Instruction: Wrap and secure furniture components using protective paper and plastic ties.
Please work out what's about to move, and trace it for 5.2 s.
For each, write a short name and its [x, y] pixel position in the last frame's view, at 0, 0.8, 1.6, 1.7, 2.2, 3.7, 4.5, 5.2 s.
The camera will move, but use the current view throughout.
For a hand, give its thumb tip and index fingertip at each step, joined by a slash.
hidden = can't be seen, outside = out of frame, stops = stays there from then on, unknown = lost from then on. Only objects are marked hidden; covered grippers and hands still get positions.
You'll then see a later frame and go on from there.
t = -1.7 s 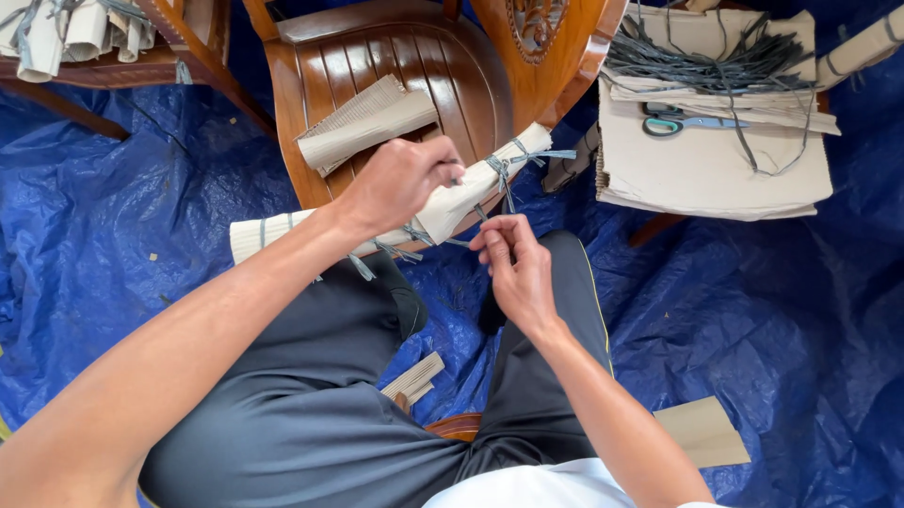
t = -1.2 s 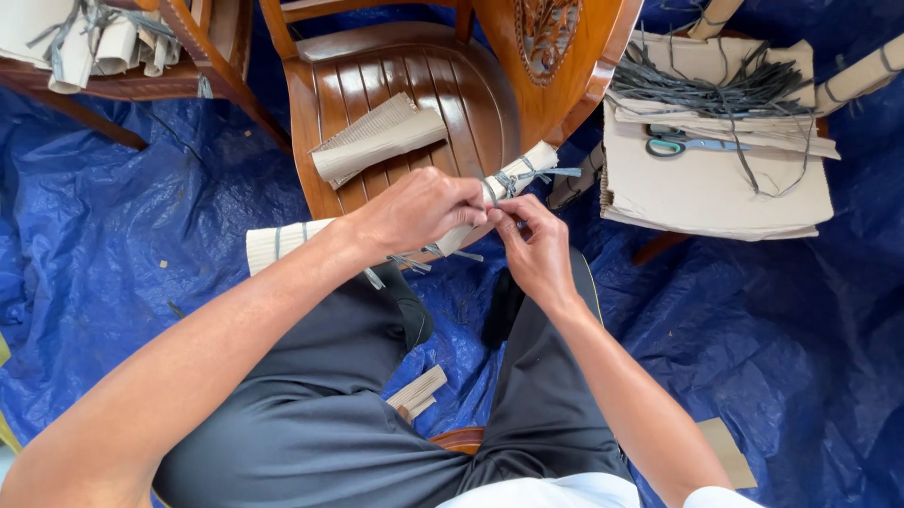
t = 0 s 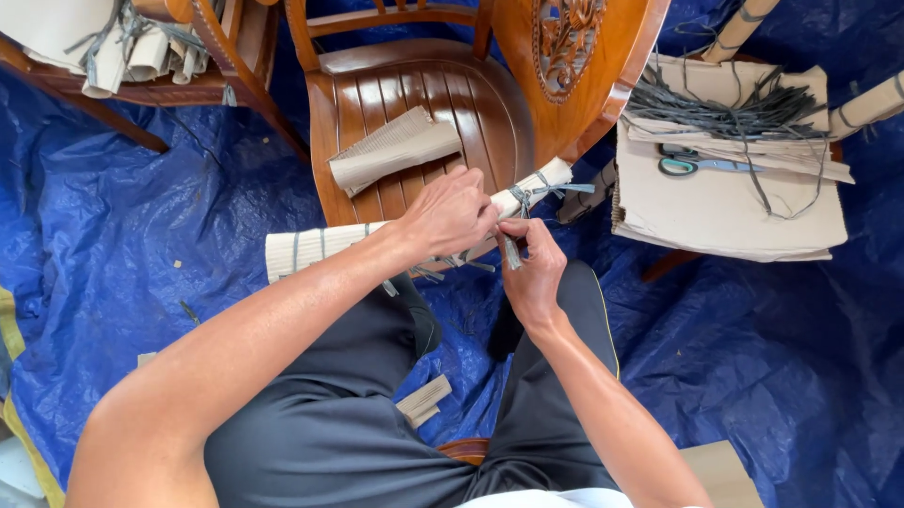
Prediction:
gray plastic tie strip: [504, 236] [501, 242] [499, 239] [505, 233] [508, 220] [497, 221] [498, 218] [490, 232]
left hand: [492, 214]/[473, 220] [492, 214]/[486, 221] [477, 173]/[478, 178] [492, 211]/[492, 212] [496, 222]/[488, 218] [493, 217]/[499, 199] [486, 201]/[499, 201] [486, 197]/[477, 193]
right hand: [497, 228]/[509, 226] [492, 232]/[505, 233] [516, 264]/[511, 274] [524, 257]/[520, 265] [493, 227]/[496, 226] [496, 224]/[499, 231] [498, 212]/[509, 215] [492, 246]/[507, 255]

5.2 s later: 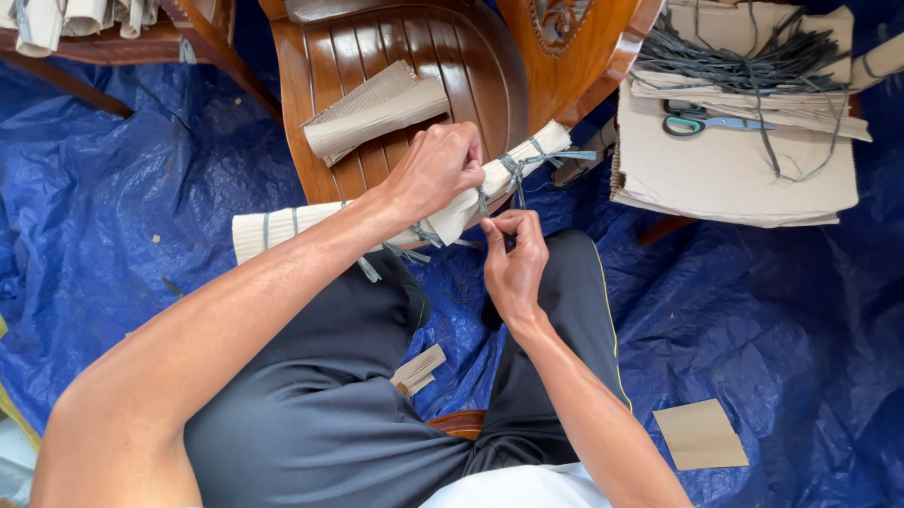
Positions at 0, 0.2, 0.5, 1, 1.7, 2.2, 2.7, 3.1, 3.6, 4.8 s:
gray plastic tie strip: [483, 205] [487, 204] [493, 176] stops
gray plastic tie strip: hidden hidden hidden hidden [723, 119] [478, 229] [464, 229] [462, 234] [453, 252] [480, 228]
left hand: [478, 166]/[468, 162] [478, 166]/[473, 162] [481, 155]/[486, 143] [484, 143]/[484, 139] [483, 145]/[485, 142] [468, 212]/[467, 161] [463, 191]/[455, 148] [453, 154]/[463, 160] [441, 171]/[465, 170] [444, 125]/[444, 126]
right hand: [485, 220]/[501, 228] [489, 229]/[499, 232] [612, 210]/[612, 212] [708, 107]/[713, 91] [704, 149]/[680, 152] [479, 222]/[472, 227] [466, 192]/[460, 202] [468, 190]/[463, 205] [462, 194]/[460, 191] [496, 247]/[486, 255]

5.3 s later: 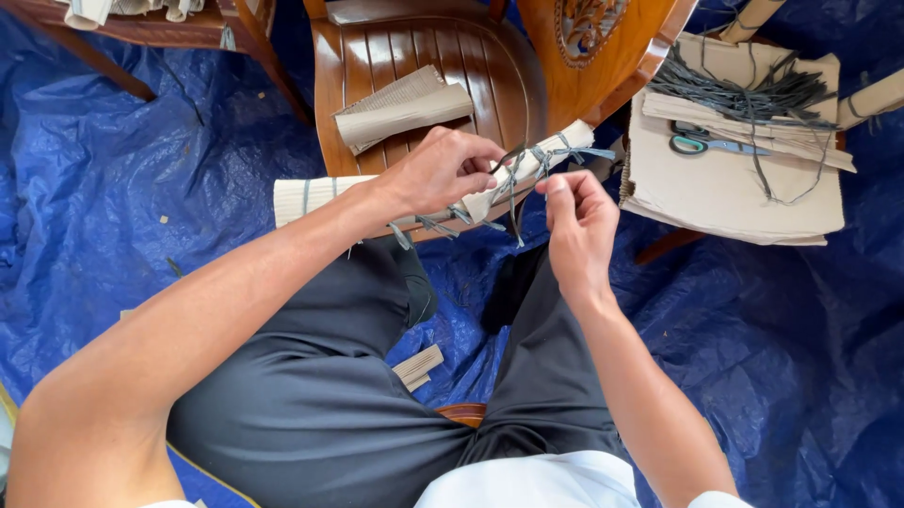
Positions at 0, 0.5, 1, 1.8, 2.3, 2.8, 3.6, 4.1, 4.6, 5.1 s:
gray plastic tie strip: [508, 157] [489, 145] [489, 143] [478, 184] [488, 191] [483, 189] [503, 185] [485, 190] [476, 185] [498, 185]
left hand: [491, 179]/[506, 162] [494, 167]/[491, 172] [487, 162]/[472, 147] [466, 162]/[478, 174] [484, 172]/[461, 196] [471, 145]/[472, 158] [490, 183]/[481, 185] [487, 178]/[474, 180] [462, 122]/[455, 134] [488, 197]/[485, 194]
right hand: [552, 180]/[539, 193] [509, 143]/[499, 155] [492, 171]/[491, 168] [480, 201]/[481, 194] [490, 201]/[493, 191] [491, 219]/[496, 217] [513, 208]/[518, 215] [475, 200]/[482, 187] [490, 199]/[485, 201] [489, 186]/[488, 179]

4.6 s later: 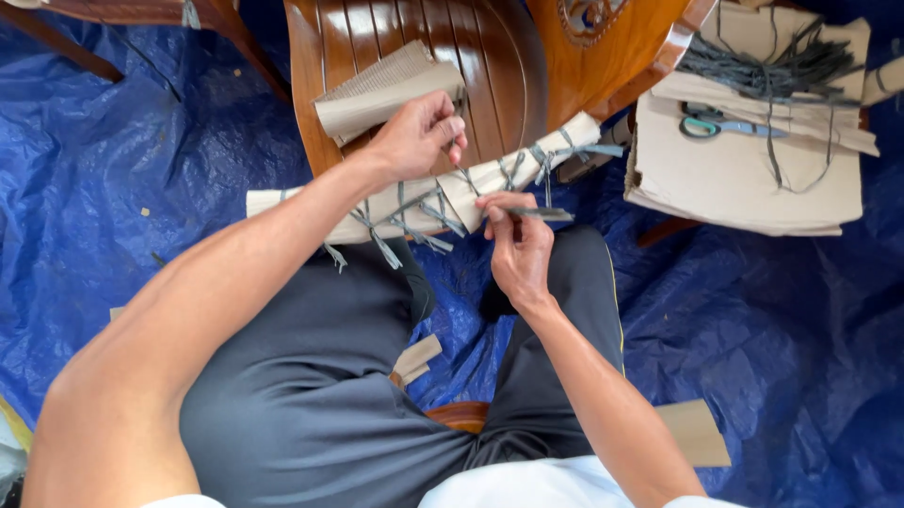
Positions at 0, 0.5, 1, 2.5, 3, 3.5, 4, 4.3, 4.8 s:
gray plastic tie strip: [483, 199] [509, 205] [491, 178] [489, 190] [495, 190] [489, 206] [492, 221] stops
left hand: [466, 119]/[457, 132] [494, 207]/[491, 202] [510, 162]/[493, 157] [474, 183]/[490, 166] [481, 172]/[491, 167] [464, 163]/[460, 162] [511, 154]/[484, 147] [756, 365]/[670, 317] [609, 237]/[585, 221]
right hand: [496, 204]/[490, 206] [494, 189]/[493, 182] [480, 190]/[484, 194] [493, 187]/[501, 177] [494, 182]/[506, 182] [495, 221]/[505, 225] [509, 302]/[513, 299] [491, 321]/[492, 321] [488, 319]/[490, 320]

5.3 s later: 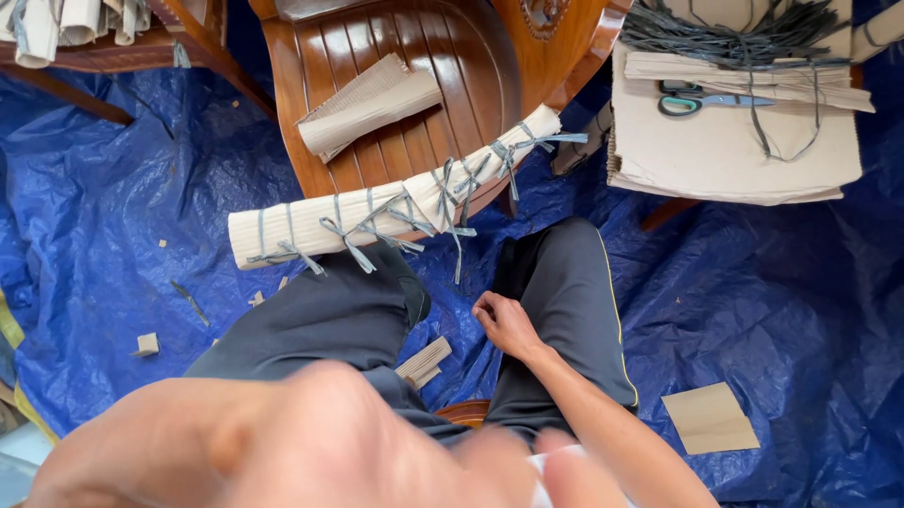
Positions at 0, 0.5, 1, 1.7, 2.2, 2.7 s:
left hand: [456, 200]/[485, 191] [357, 102]/[389, 106] [407, 112]/[389, 111] [367, 101]/[360, 97] [380, 189]/[371, 149] [386, 202]/[372, 154]
right hand: [476, 309]/[479, 309] [569, 293]/[583, 258] [565, 267]/[591, 230] [554, 267]/[582, 226] [553, 262]/[582, 220] [555, 262]/[588, 221]

